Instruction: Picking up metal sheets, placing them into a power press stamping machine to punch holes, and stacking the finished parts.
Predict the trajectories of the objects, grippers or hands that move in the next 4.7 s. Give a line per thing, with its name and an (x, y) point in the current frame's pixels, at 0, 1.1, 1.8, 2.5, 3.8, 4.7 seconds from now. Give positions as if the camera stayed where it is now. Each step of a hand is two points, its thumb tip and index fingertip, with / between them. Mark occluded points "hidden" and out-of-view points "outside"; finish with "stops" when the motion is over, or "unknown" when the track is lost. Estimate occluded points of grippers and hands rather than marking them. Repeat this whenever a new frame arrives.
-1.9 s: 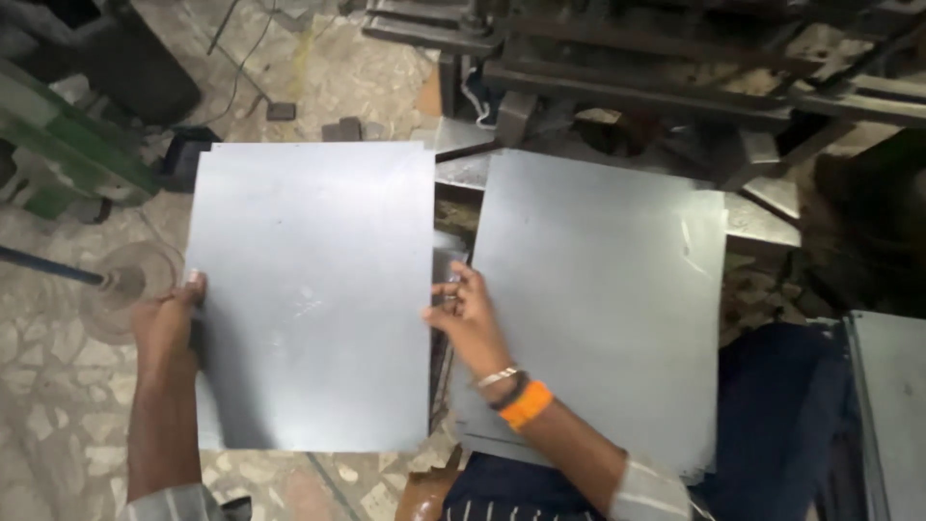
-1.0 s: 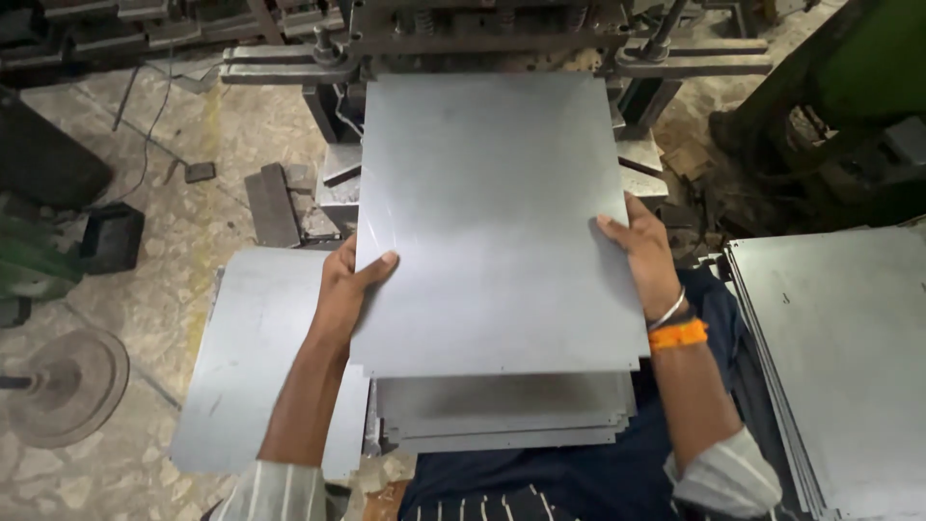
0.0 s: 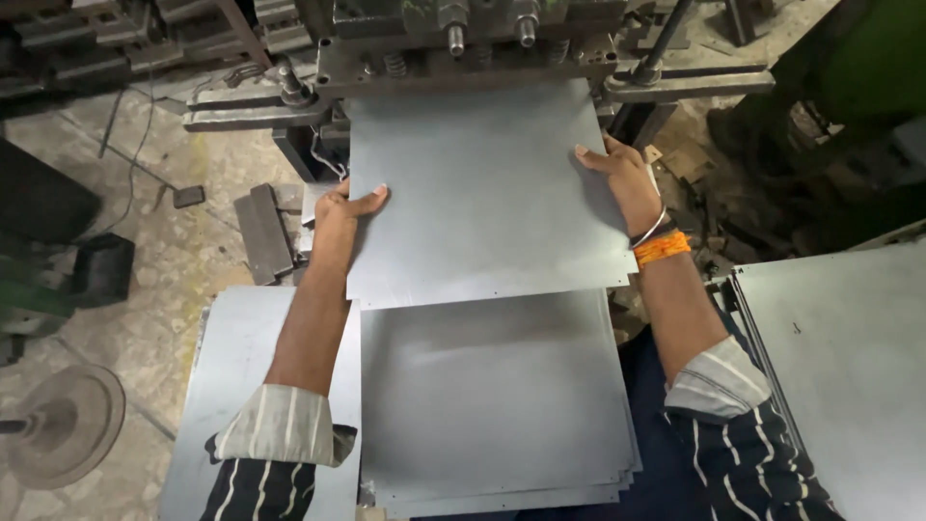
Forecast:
notched grey metal sheet: (482, 185) (488, 336) (502, 345) stops
notched grey metal sheet: (263, 402) (263, 402) (263, 402) (252, 419) (263, 413) (249, 430)
left hand: (389, 194)/(376, 178) (383, 394)/(354, 343) (258, 364)/(207, 358) (221, 366)/(169, 376) (182, 362)/(173, 377) (158, 349)/(147, 350)
right hand: (565, 148)/(573, 139) (583, 339)/(591, 297) (305, 374)/(327, 353) (300, 408)/(318, 391) (311, 432)/(312, 397) (299, 449)/(304, 408)

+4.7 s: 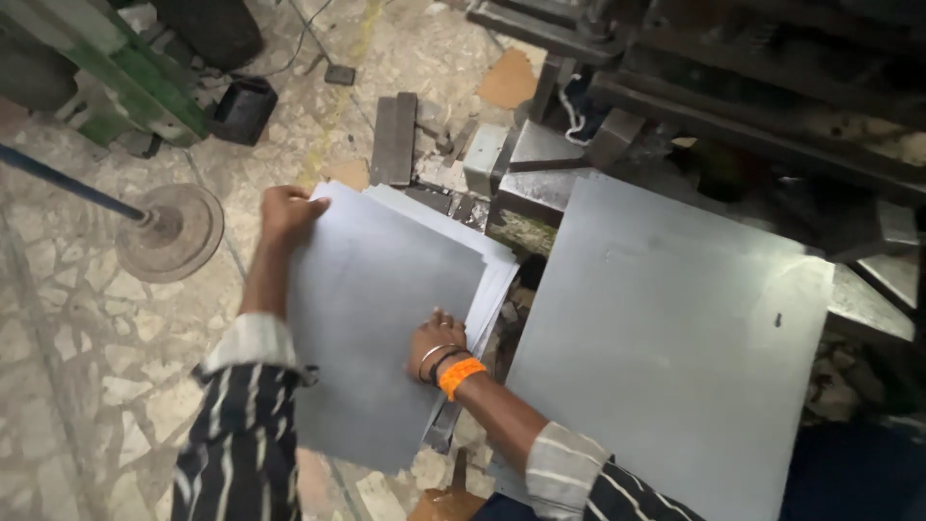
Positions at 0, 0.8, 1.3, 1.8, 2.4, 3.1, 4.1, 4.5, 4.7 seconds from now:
notched grey metal sheet: (376, 321) (645, 333) (775, 243) (781, 207) (779, 202) (681, 370) (671, 381) stops
notched grey metal sheet: hidden (379, 298) (379, 298) (379, 298) (379, 298) (379, 298) (320, 296) (458, 275) (643, 305)
left hand: (324, 205)/(312, 201) (468, 236)/(527, 265) (661, 200)/(637, 186) (707, 156)/(685, 140) (698, 149)/(678, 138) (597, 338)/(569, 282) (231, 242)/(226, 268) (344, 219)/(345, 233) (509, 275)/(507, 261)
right hand: (415, 362)/(428, 326) (820, 396)/(840, 435) outside outside outside (829, 422)/(847, 397) (428, 314)/(440, 288) (601, 329)/(615, 318) (836, 356)/(853, 328)

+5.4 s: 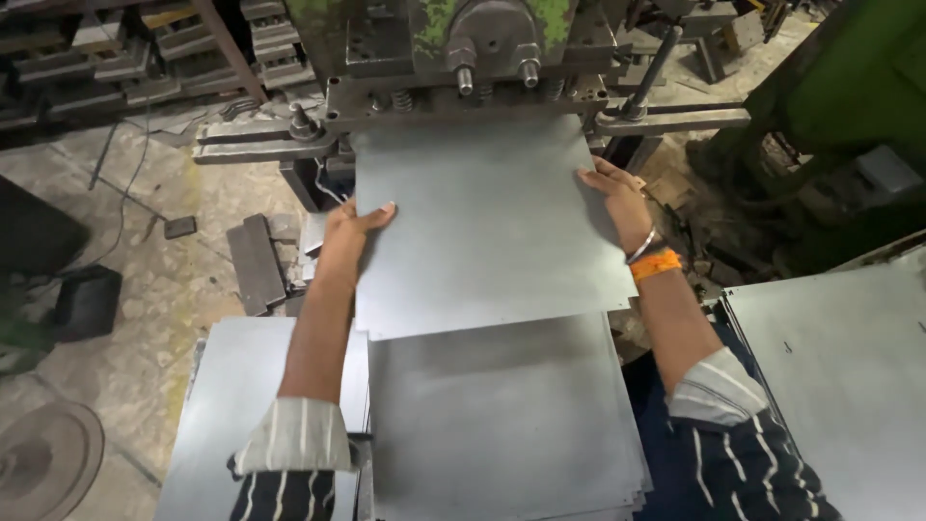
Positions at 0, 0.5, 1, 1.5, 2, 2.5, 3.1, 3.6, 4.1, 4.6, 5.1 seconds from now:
notched grey metal sheet: (488, 217) (490, 211) (488, 212) (481, 298) (489, 406) stops
notched grey metal sheet: (268, 427) (268, 427) (268, 427) (268, 427) (268, 427) (222, 474) (312, 383) (490, 280) (472, 225) (476, 225) (478, 220)
left hand: (397, 208)/(384, 195) (399, 193)/(387, 179) (400, 192)/(388, 181) (398, 308)/(373, 281) (295, 361)/(261, 343) (126, 463)/(88, 505) (182, 395)/(188, 395) (390, 309)/(375, 279) (377, 216)/(365, 201) (380, 218)/(370, 207) (380, 214)/(371, 205)
right hand: (576, 171)/(574, 160) (576, 161)/(575, 154) (577, 167)/(577, 165) (572, 270)/(578, 240) (436, 347)/(443, 316) (271, 463)/(262, 448) (442, 376)/(436, 358) (589, 255)/(590, 245) (552, 179)/(553, 172) (555, 187)/(557, 177) (554, 183)/(559, 177)

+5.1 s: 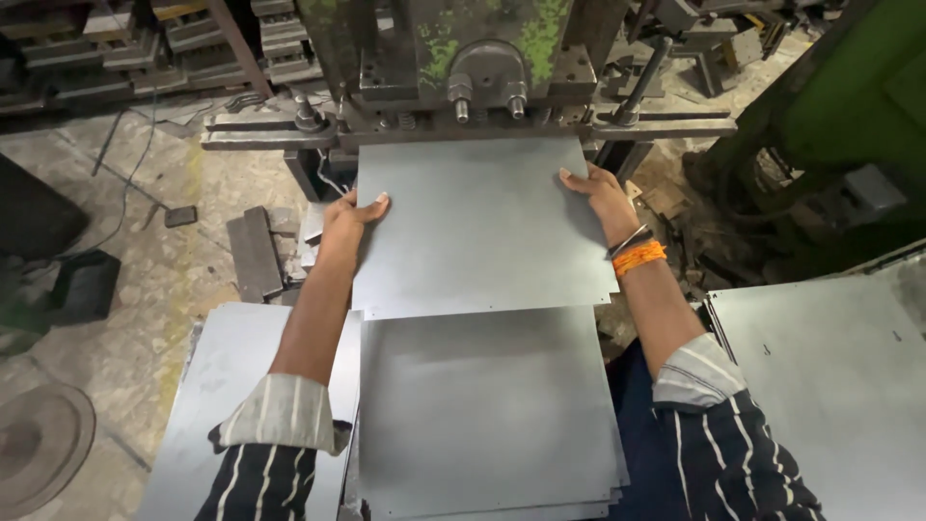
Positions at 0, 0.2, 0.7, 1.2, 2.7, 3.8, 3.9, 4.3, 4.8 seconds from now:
notched grey metal sheet: (480, 210) (482, 206) (475, 396) (495, 392) stops
notched grey metal sheet: (253, 415) (253, 415) (253, 415) (253, 415) (496, 280) (492, 213) (489, 215) (480, 210) (480, 211)
left hand: (383, 200)/(374, 192) (385, 194)/(370, 180) (396, 398)/(327, 342) (260, 370)/(245, 358) (393, 333)/(375, 286) (408, 217)/(395, 204) (403, 217)/(392, 206) (393, 212)/(382, 203) (396, 215)/(385, 203)
right hand: (557, 176)/(562, 171) (566, 168)/(575, 159) (536, 391)/(590, 315) (287, 430)/(268, 402) (582, 279)/(587, 263) (571, 184)/(574, 178) stops

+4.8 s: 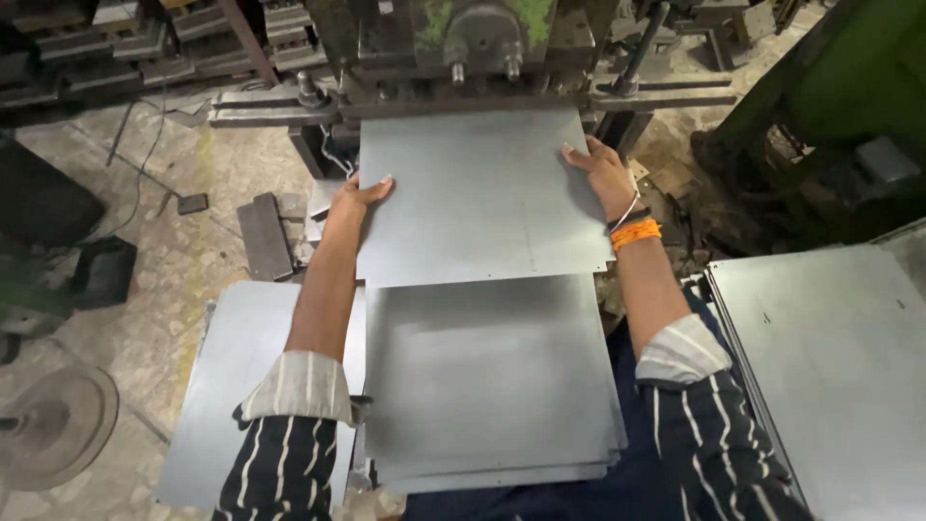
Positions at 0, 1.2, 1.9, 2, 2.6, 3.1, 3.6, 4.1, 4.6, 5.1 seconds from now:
notched grey metal sheet: (477, 181) (500, 326) stops
notched grey metal sheet: (263, 394) (263, 394) (261, 387) (274, 392) (249, 399) (249, 413) (287, 418) (292, 413) (283, 418) (233, 411)
left hand: (392, 183)/(382, 172) (266, 338)/(240, 332) (174, 364)/(144, 374) (179, 365)/(144, 353) (175, 368)/(141, 388) (156, 333)/(104, 313) (257, 387)/(211, 385) (257, 379)/(213, 376) (255, 376)/(213, 374) (187, 370)/(179, 362)
right hand: (564, 148)/(567, 143) (287, 362)/(277, 345) (252, 357)/(243, 346) (253, 355)/(242, 342) (275, 366)/(270, 358) (277, 398)/(284, 357) (320, 445)/(377, 417) (343, 419)/(381, 405) (355, 388)/(381, 390) (277, 362)/(275, 358)

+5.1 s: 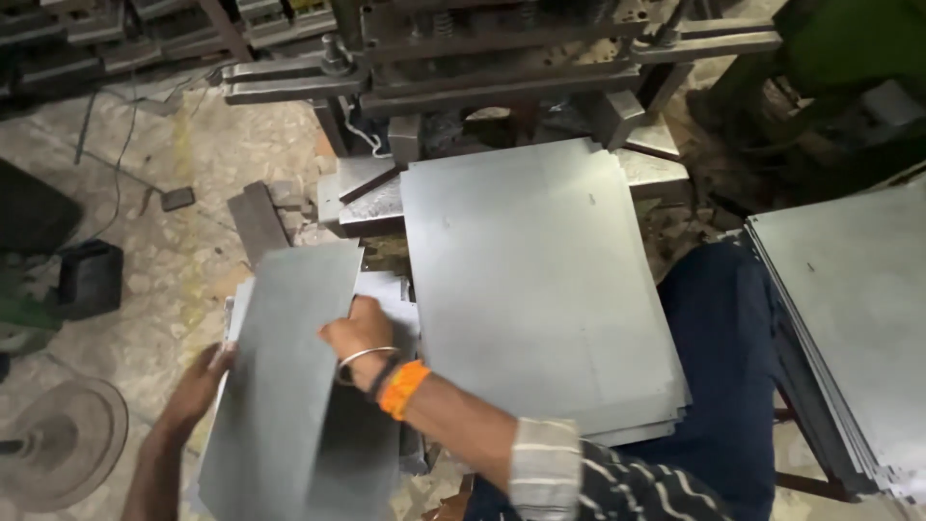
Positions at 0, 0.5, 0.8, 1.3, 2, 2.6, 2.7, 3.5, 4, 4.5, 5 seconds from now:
notched grey metal sheet: (282, 388) (458, 269) (517, 221) (498, 148) (496, 164) (510, 156) (519, 176) (544, 300) stops
notched grey metal sheet: hidden (299, 379) (299, 379) (299, 379) (299, 379) (299, 379) (299, 379) (299, 379) (270, 414) (266, 336) (525, 220)
left hand: (228, 352)/(216, 347) (359, 294)/(350, 292) (427, 245)/(419, 241) (421, 148)/(402, 136) (420, 148)/(401, 137) (422, 150)/(400, 136) (443, 186)/(406, 155) (364, 299)/(350, 288) (194, 380)/(161, 412) (140, 335)/(151, 348) (442, 245)/(408, 208)
right hand: (329, 333)/(326, 329) (597, 251)/(605, 218) (634, 210)/(635, 169) (591, 100)/(601, 84) (598, 109)/(601, 98) (618, 112)/(622, 91) (626, 147)/(627, 116) (379, 334)/(372, 301) (330, 372)/(349, 366) (355, 338)/(358, 319) (629, 210)/(627, 190)

